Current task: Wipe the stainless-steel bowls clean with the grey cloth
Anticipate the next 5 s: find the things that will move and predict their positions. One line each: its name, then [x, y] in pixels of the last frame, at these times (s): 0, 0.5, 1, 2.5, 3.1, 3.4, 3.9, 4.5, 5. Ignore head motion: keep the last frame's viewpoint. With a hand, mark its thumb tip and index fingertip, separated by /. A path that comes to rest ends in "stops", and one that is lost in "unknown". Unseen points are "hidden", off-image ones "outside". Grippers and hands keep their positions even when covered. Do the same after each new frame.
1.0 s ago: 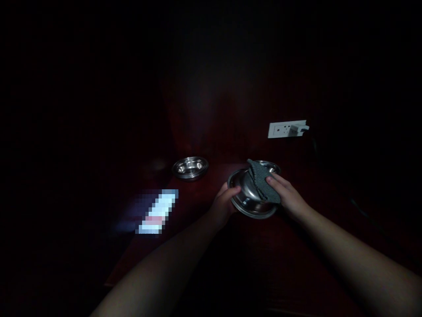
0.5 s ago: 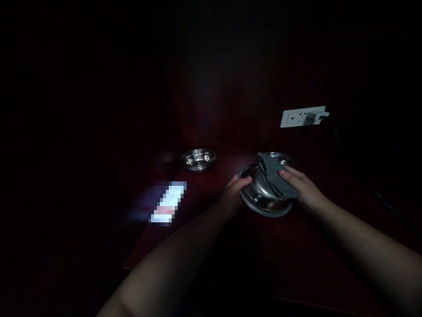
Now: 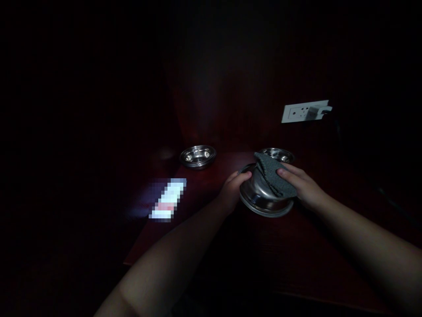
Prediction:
stainless-steel bowl: [266, 189] [266, 191] [266, 191] [266, 181] stops
grey cloth: [276, 175] [275, 177] [274, 177] [276, 166] [269, 174] [271, 173] [268, 176] [268, 176] [270, 180]
left hand: [251, 174]/[255, 172] [251, 174]/[255, 173] [252, 174]/[255, 174] [258, 180]/[255, 170] [264, 184]/[247, 174] [265, 184]/[248, 173] [254, 173]/[249, 171] [245, 171]/[249, 170] [244, 170]/[252, 172]
right hand: [275, 170]/[268, 166] [274, 171]/[266, 166] [274, 171]/[265, 167] [279, 162]/[275, 162] [270, 175]/[274, 156] [271, 172]/[274, 158] [268, 185]/[275, 154] [268, 183]/[276, 153] [269, 189]/[275, 156]

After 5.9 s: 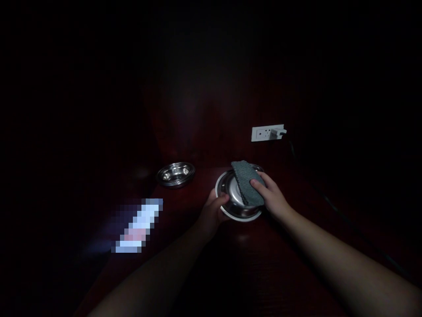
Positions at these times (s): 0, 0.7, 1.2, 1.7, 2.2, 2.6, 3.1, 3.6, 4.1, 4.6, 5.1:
left hand: [229, 194]/[230, 184] [214, 181]/[233, 181] [226, 193]/[229, 184] [215, 184]/[231, 182] [231, 193]/[230, 185] [225, 190]/[229, 184] [217, 183]/[236, 185] [217, 183]/[236, 185] [221, 187]/[228, 183] [224, 190]/[233, 186] [226, 192]/[228, 184]
right hand: [250, 180]/[249, 176] [249, 182]/[244, 179] [249, 179]/[246, 178] [248, 182]/[247, 178] [248, 180]/[245, 178] [248, 181]/[245, 179] [247, 183]/[244, 181] [247, 183]/[244, 183] [247, 183]/[243, 182] [254, 176]/[252, 176] [248, 180]/[246, 177]

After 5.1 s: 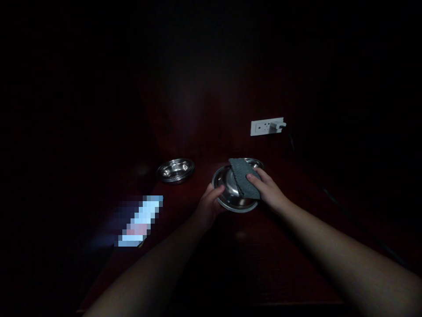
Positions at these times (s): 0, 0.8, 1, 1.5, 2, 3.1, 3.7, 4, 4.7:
grey cloth: [245, 178] [244, 180] [244, 180] [244, 181] [244, 180] [242, 185] [242, 184] [243, 185] [244, 187]
left hand: [225, 186]/[227, 178] [222, 183]/[225, 179] [222, 184]/[226, 179] [221, 184]/[225, 180] [229, 188]/[228, 180] [235, 197]/[220, 184] [237, 191]/[225, 184] [238, 195]/[223, 183] [240, 198]/[223, 181]
right hand: [246, 174]/[244, 172] [245, 176]/[244, 173] [245, 176]/[244, 173] [245, 177]/[243, 174] [245, 176]/[244, 174] [243, 182]/[243, 172] [248, 174]/[243, 175] [246, 176]/[243, 174] [239, 188]/[242, 174]

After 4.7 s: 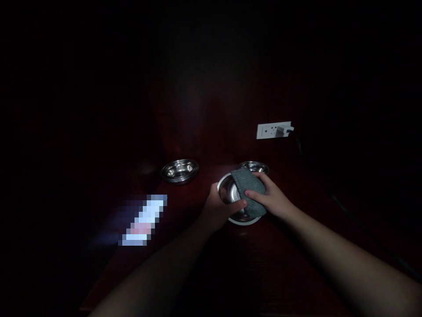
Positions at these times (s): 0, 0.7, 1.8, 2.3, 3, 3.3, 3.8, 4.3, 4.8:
grey cloth: [250, 191] [257, 182] [255, 187] [254, 187] [258, 180] [256, 181] stops
left hand: [246, 202]/[228, 184] [229, 189]/[233, 181] [237, 197]/[232, 179] [236, 195]/[232, 181] [237, 198]/[235, 187] stops
right hand: [245, 192]/[247, 177] [253, 178]/[252, 173] [251, 185]/[249, 179] [249, 185]/[248, 180] [254, 177]/[254, 174] [254, 178]/[251, 176] stops

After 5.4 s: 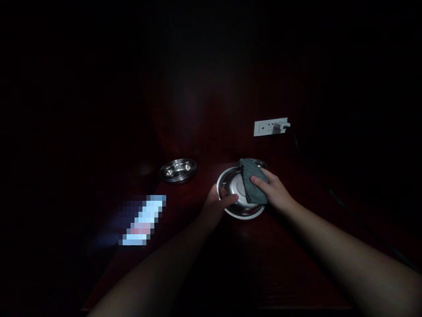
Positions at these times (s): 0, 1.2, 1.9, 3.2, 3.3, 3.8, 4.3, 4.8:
left hand: [239, 196]/[233, 180] [237, 197]/[234, 179] [237, 197]/[235, 180] [234, 188]/[238, 184] [233, 188]/[236, 184] [235, 190]/[235, 184] [238, 193]/[234, 182] [241, 198]/[236, 181]

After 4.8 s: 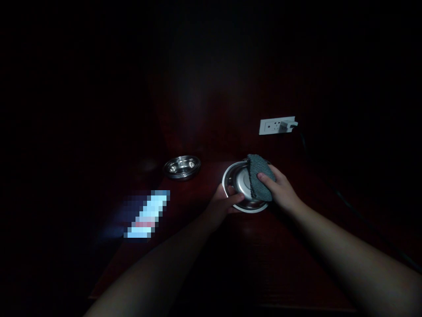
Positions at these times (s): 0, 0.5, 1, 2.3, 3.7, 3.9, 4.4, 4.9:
stainless-steel bowl: [246, 186] [246, 186] [244, 189] [244, 191] [245, 191] [247, 185] [247, 189] [247, 195]
grey cloth: [262, 178] [261, 177] [256, 182] [255, 184] [257, 185] [262, 177] [258, 182] [256, 188]
left hand: [245, 195]/[240, 179] [244, 194]/[238, 177] [241, 191]/[237, 175] stops
right hand: [257, 174]/[256, 168] [257, 174]/[256, 168] [252, 180]/[252, 171] [253, 177]/[250, 172] [254, 179]/[254, 170] [260, 173]/[260, 167] [256, 177]/[256, 173] [253, 183]/[253, 177]

